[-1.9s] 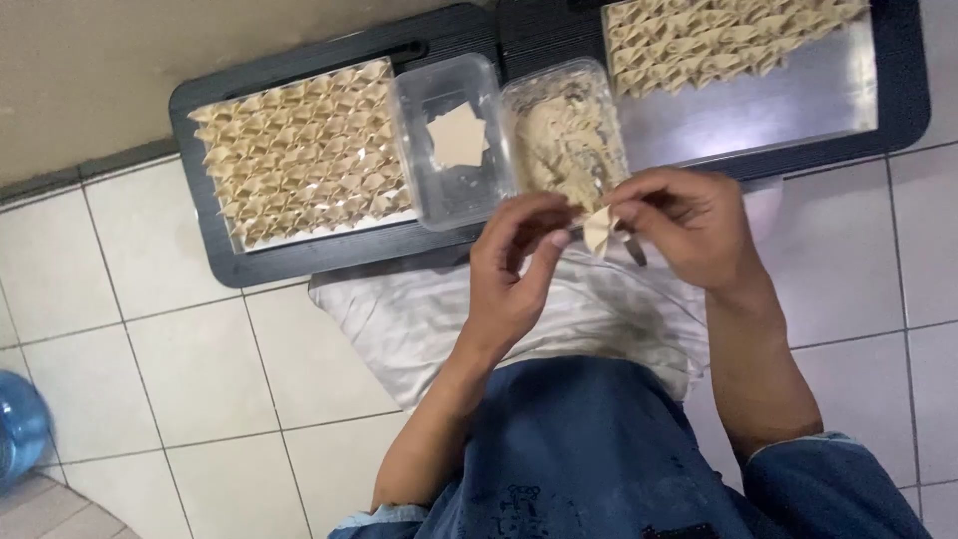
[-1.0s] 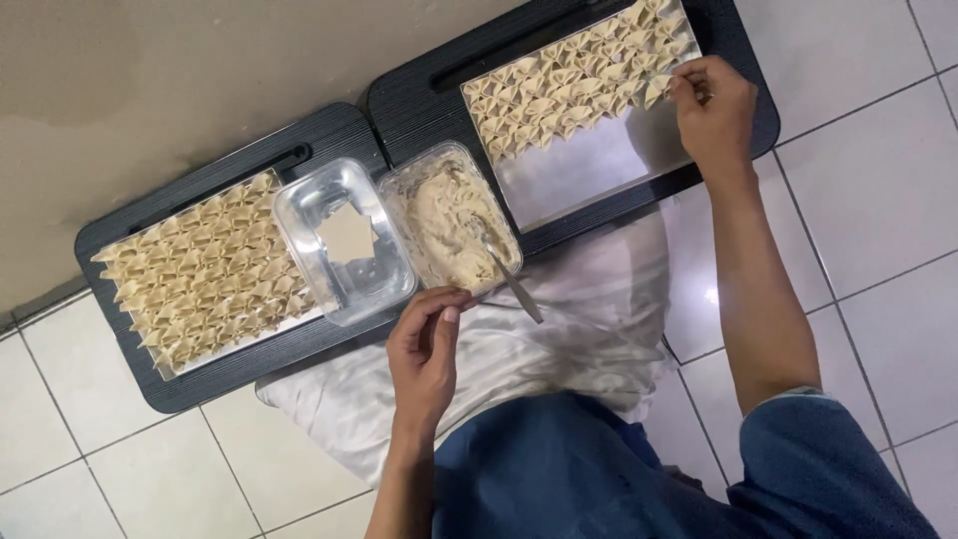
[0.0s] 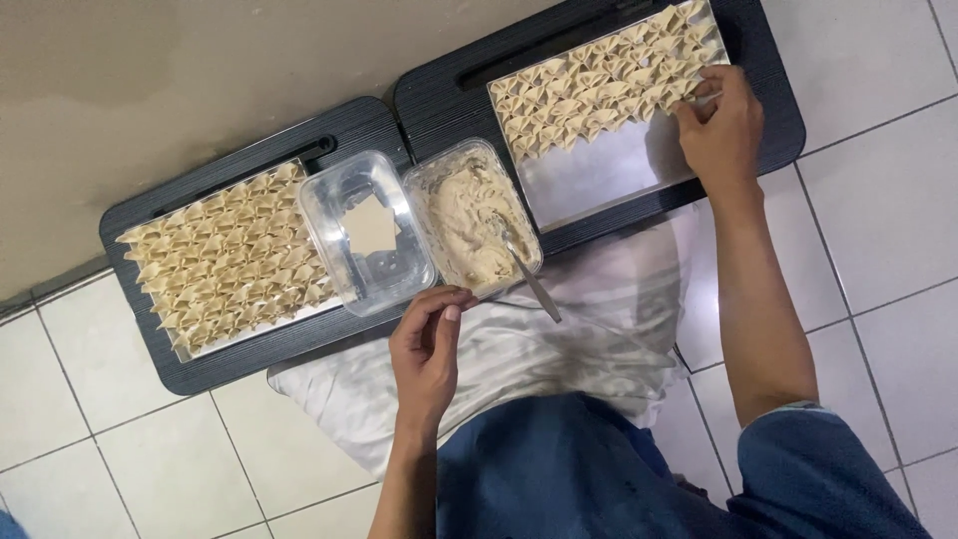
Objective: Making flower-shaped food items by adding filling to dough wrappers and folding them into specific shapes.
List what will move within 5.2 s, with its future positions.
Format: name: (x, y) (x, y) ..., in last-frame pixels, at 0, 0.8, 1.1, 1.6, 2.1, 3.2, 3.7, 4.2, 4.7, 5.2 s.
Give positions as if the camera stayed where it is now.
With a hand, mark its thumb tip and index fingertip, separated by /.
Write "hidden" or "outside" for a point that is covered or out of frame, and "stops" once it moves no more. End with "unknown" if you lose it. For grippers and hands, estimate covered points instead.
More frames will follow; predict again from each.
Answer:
folded flower-shaped dumpling: (699, 91) (682, 64) (682, 64) (682, 64) (682, 64) hidden hidden hidden hidden hidden
square dough wrapper: (370, 226) (370, 226) (377, 220) (382, 233) (410, 281) (426, 297) (426, 293) stops
metal fork: (525, 271) (525, 271) (525, 271) (518, 278) (531, 231) (549, 213) (540, 218) (540, 228) (544, 215) (542, 215)
left hand: (456, 310)/(466, 301) (405, 256)/(368, 237) (389, 245)/(374, 234) (363, 255)/(369, 252) (371, 299)/(383, 289) (417, 312)/(414, 298) (410, 299)/(415, 287) stops
right hand: (682, 109)/(703, 76) (704, 153)/(710, 140) (650, 220)/(655, 204) (528, 318)/(512, 270) (550, 229)/(538, 225) (561, 194)/(551, 200) (553, 222)/(551, 213) (550, 230)/(533, 228) (555, 213)/(544, 211) (553, 204)/(542, 205)

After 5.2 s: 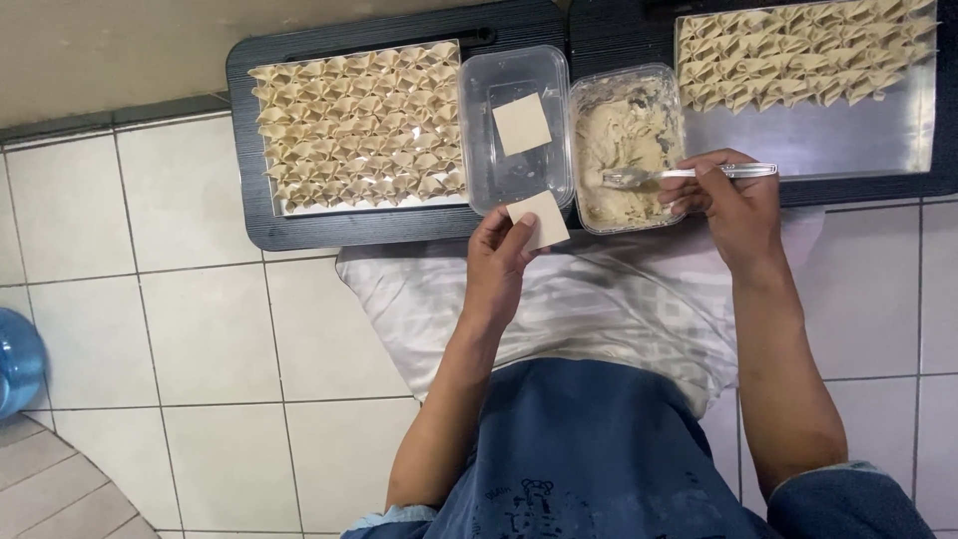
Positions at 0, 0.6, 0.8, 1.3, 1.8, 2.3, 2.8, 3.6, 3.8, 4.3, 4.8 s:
square dough wrapper: (539, 222) (540, 217) (542, 217) (545, 220) (545, 216) (551, 210) (555, 209) (544, 203) stops
metal fork: (689, 174) (714, 167) (711, 178) (687, 174) (712, 173) (740, 168) (702, 183) (690, 176) (696, 169) (689, 172) (683, 175)
left hand: (527, 221)/(534, 211) (525, 220)/(538, 207) (527, 220)/(540, 205) (539, 221)/(542, 204) (533, 216)/(542, 201) (531, 214)/(553, 219) (535, 212)/(558, 205) (522, 206)/(545, 205) (521, 207)/(543, 199) (517, 209)/(532, 196) (521, 210)/(535, 197)
right hand: (700, 167)/(687, 165) (739, 162)/(723, 158) (719, 175)/(708, 169) (695, 161)/(675, 168) (734, 159)/(714, 165) (768, 159)/(753, 158) (702, 182)/(697, 176) (707, 170)/(686, 172) (716, 161)/(690, 163) (708, 159)/(688, 164) (685, 183)/(678, 171)

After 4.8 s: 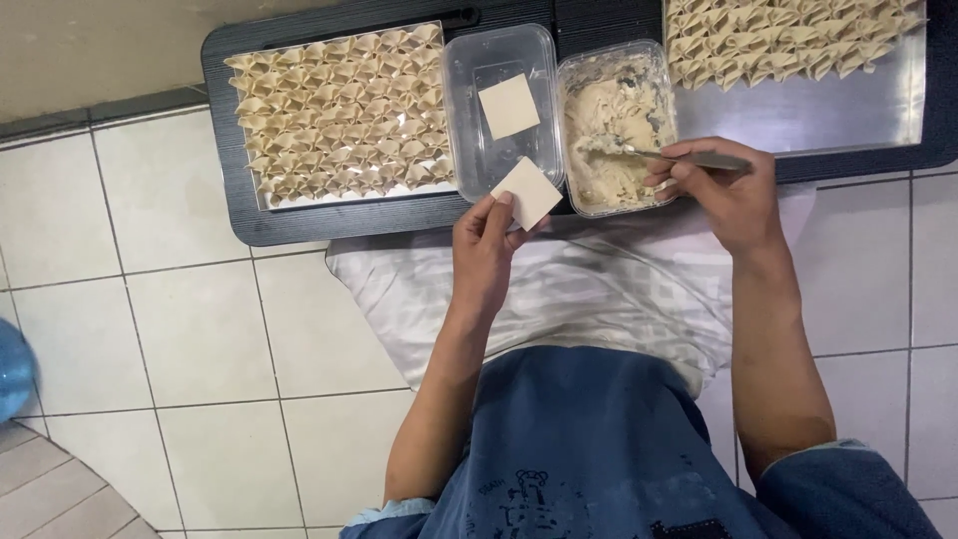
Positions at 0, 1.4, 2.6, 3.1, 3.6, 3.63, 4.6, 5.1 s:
square dough wrapper: (527, 193) (527, 195) (531, 196) (558, 194) (550, 203) (550, 203) (542, 194) (542, 195)
metal fork: (672, 156) (678, 145) (717, 136) (722, 164) (702, 188) (702, 191) (681, 225) (685, 222)
left hand: (508, 197)/(522, 183) (505, 200)/(528, 187) (510, 200)/(532, 191) (532, 200)/(555, 202) (530, 211)/(553, 209) (529, 211)/(553, 208) (524, 214)/(547, 200) (523, 216)/(547, 200)
right hand: (674, 163)/(667, 151) (699, 131)/(681, 133) (746, 125)/(732, 126) (764, 141)/(747, 149) (728, 186)/(707, 180) (726, 192)/(707, 184) (692, 243)/(684, 226) (694, 245)/(683, 220)

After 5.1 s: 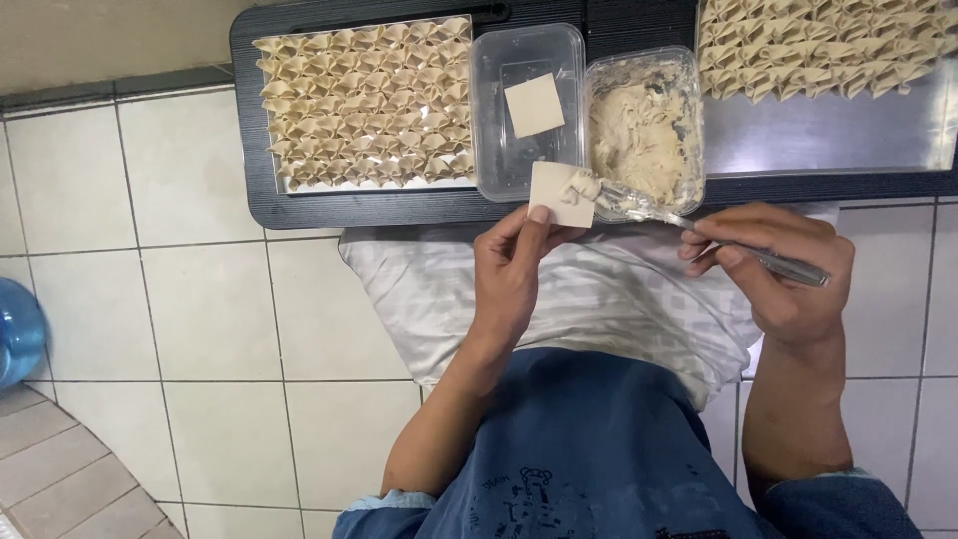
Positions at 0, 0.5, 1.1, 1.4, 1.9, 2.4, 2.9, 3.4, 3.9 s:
metal fork: (707, 231) (697, 233) (697, 231) (702, 238) (706, 243) (704, 244) (693, 238) (702, 245) (709, 251)
left hand: (542, 214)/(567, 200) (537, 216)/(571, 207) (531, 211)/(569, 210) (524, 210)/(565, 205) (538, 217)/(566, 222) (535, 220)/(565, 210) (535, 217)/(562, 229) (535, 223)/(559, 232) (538, 220)/(568, 227)
right hand: (713, 254)/(704, 228) (712, 251)/(703, 233) (713, 251)/(699, 235) (713, 258)/(704, 231) (722, 260)/(707, 249) (713, 263)/(705, 236) (723, 256)/(701, 242) (718, 270)/(706, 233) (729, 265)/(717, 251)

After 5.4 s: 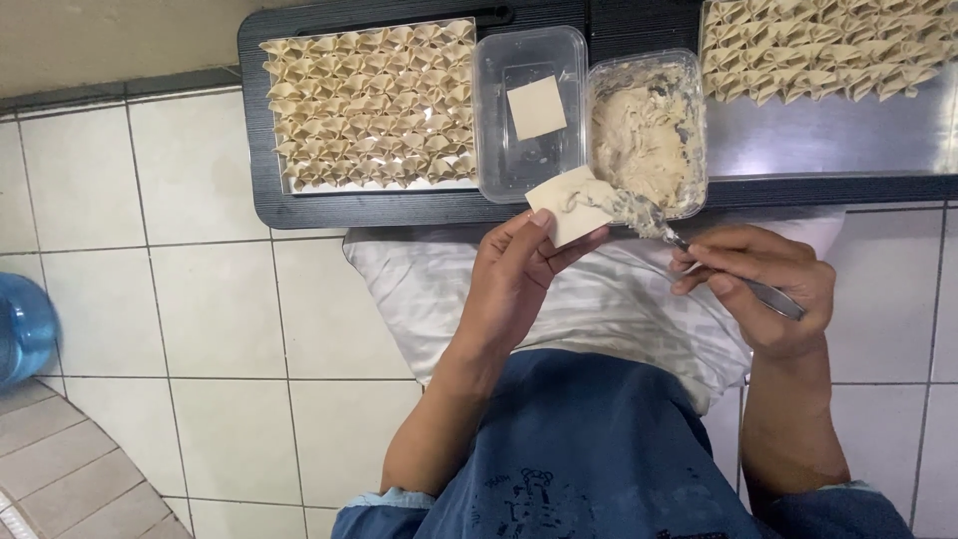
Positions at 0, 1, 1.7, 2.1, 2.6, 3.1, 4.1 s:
metal fork: (699, 253) (715, 264) (703, 254) (705, 248) (716, 251) (718, 258) (695, 257)
right hand: (710, 279)/(697, 251) (714, 292)/(716, 254) (734, 283)/(710, 261) (732, 268)/(718, 246) (740, 275)/(727, 247) (730, 278)/(723, 260) (735, 278)/(705, 262)

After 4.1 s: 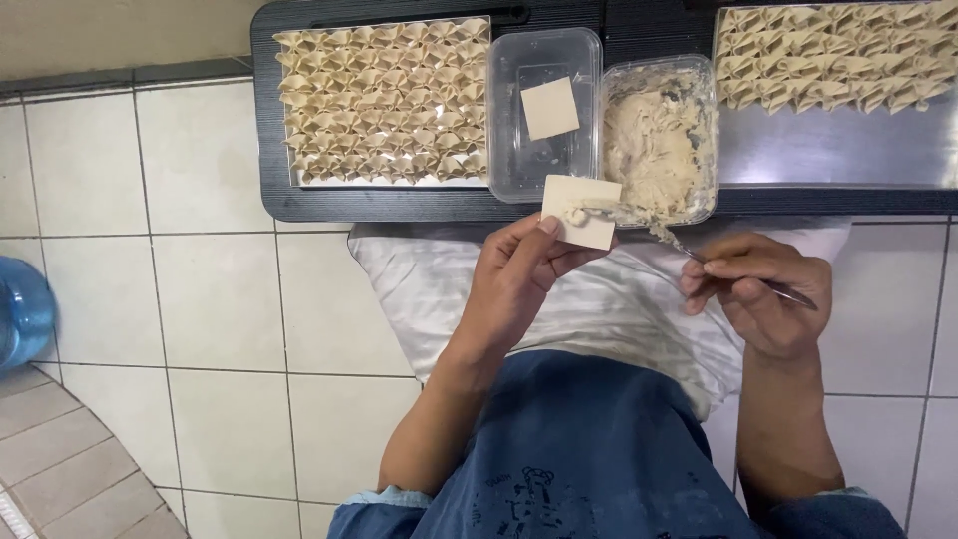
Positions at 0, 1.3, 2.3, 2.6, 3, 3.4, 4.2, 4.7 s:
square dough wrapper: (579, 211) (579, 204) (582, 206) (577, 205) (551, 187) (551, 184) (560, 196) (562, 196)
metal fork: (707, 262) (728, 261) (728, 264) (723, 263) (735, 270) (806, 220) (707, 190) (733, 170)
left hand: (551, 223)/(588, 217) (557, 230)/(589, 210) (557, 224)/(595, 221) (546, 221)/(584, 215) (526, 205)/(564, 198) (527, 203)/(562, 193) (535, 205)/(559, 190) (534, 202)/(570, 197)
right hand: (746, 285)/(716, 268) (758, 290)/(749, 265) (761, 290)/(746, 271) (747, 302)/(734, 275) (767, 314)/(753, 283) (817, 260)/(809, 240) (704, 184)/(691, 188) (758, 163)/(750, 161)

